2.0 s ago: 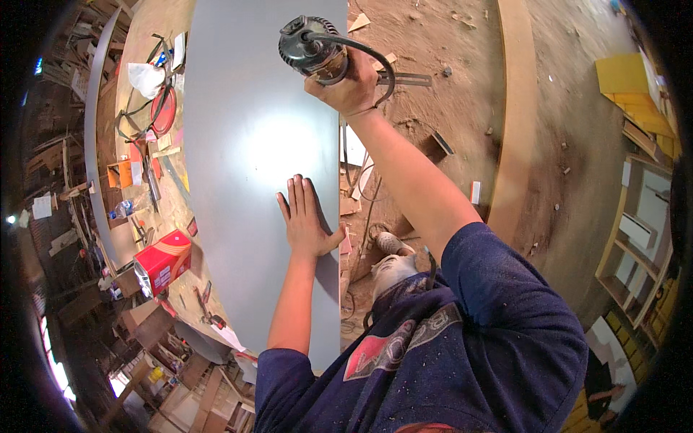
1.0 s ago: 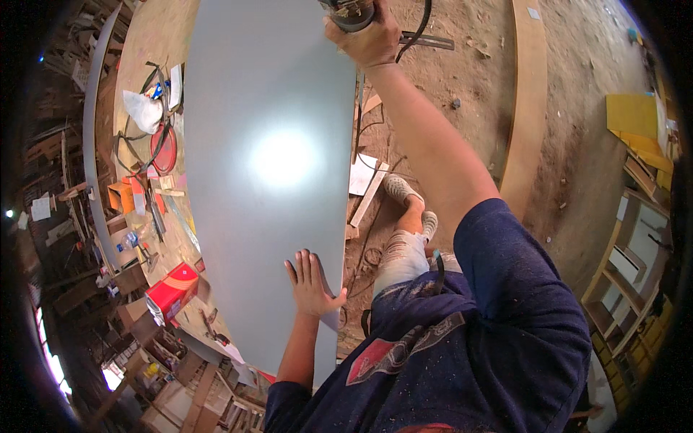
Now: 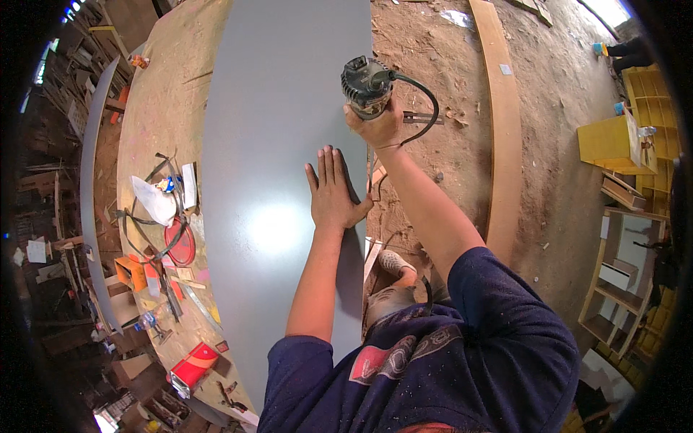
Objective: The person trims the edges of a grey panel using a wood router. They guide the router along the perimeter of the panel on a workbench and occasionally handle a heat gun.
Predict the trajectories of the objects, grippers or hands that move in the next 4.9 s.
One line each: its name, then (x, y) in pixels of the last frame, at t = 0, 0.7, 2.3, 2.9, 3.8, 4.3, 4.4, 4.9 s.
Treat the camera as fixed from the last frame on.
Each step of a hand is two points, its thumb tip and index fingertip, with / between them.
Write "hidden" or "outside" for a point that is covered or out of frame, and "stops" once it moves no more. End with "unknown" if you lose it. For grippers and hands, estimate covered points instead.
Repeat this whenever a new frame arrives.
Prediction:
black corded wood router: (368, 89) (356, 43) outside outside outside outside outside outside
left hand: (368, 195)/(332, 150) (368, 205)/(329, 167) (367, 33)/(336, 4) (370, 30)/(338, 3) (366, 37)/(336, 9) stops
right hand: (346, 107)/(372, 87) (344, 58)/(366, 37) outside outside outside outside outside outside

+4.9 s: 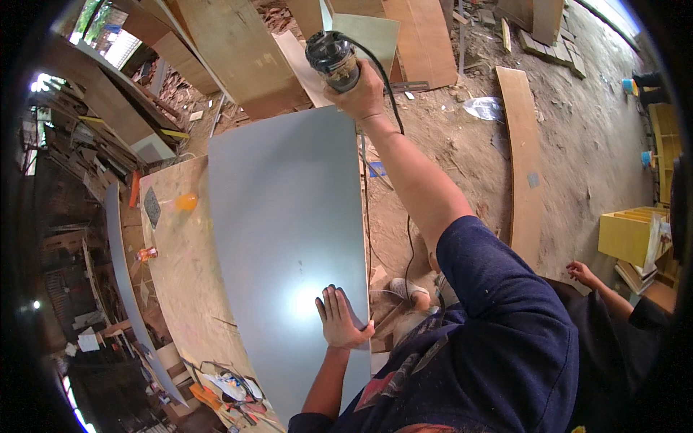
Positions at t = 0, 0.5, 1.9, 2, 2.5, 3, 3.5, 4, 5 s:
black corded wood router: (334, 61) (435, 134) (489, 191) (494, 194) (507, 220) (510, 266) (555, 292) (490, 317) (483, 182)
left hand: (372, 319)/(335, 291) (369, 269)/(332, 236) (352, 103)/(341, 95) (351, 113)/(330, 90) (364, 253)/(343, 218) (413, 326)/(412, 313) (418, 313)/(402, 290) (490, 339)/(512, 325) (440, 302)/(435, 303)
right hand: (325, 83)/(348, 61) (407, 141)/(420, 119) (486, 198)/(471, 177) (489, 207)/(477, 182) (471, 224)/(488, 208) (477, 274)/(489, 249) (531, 302)/(558, 259) (469, 295)/(496, 271) (484, 172)/(469, 183)

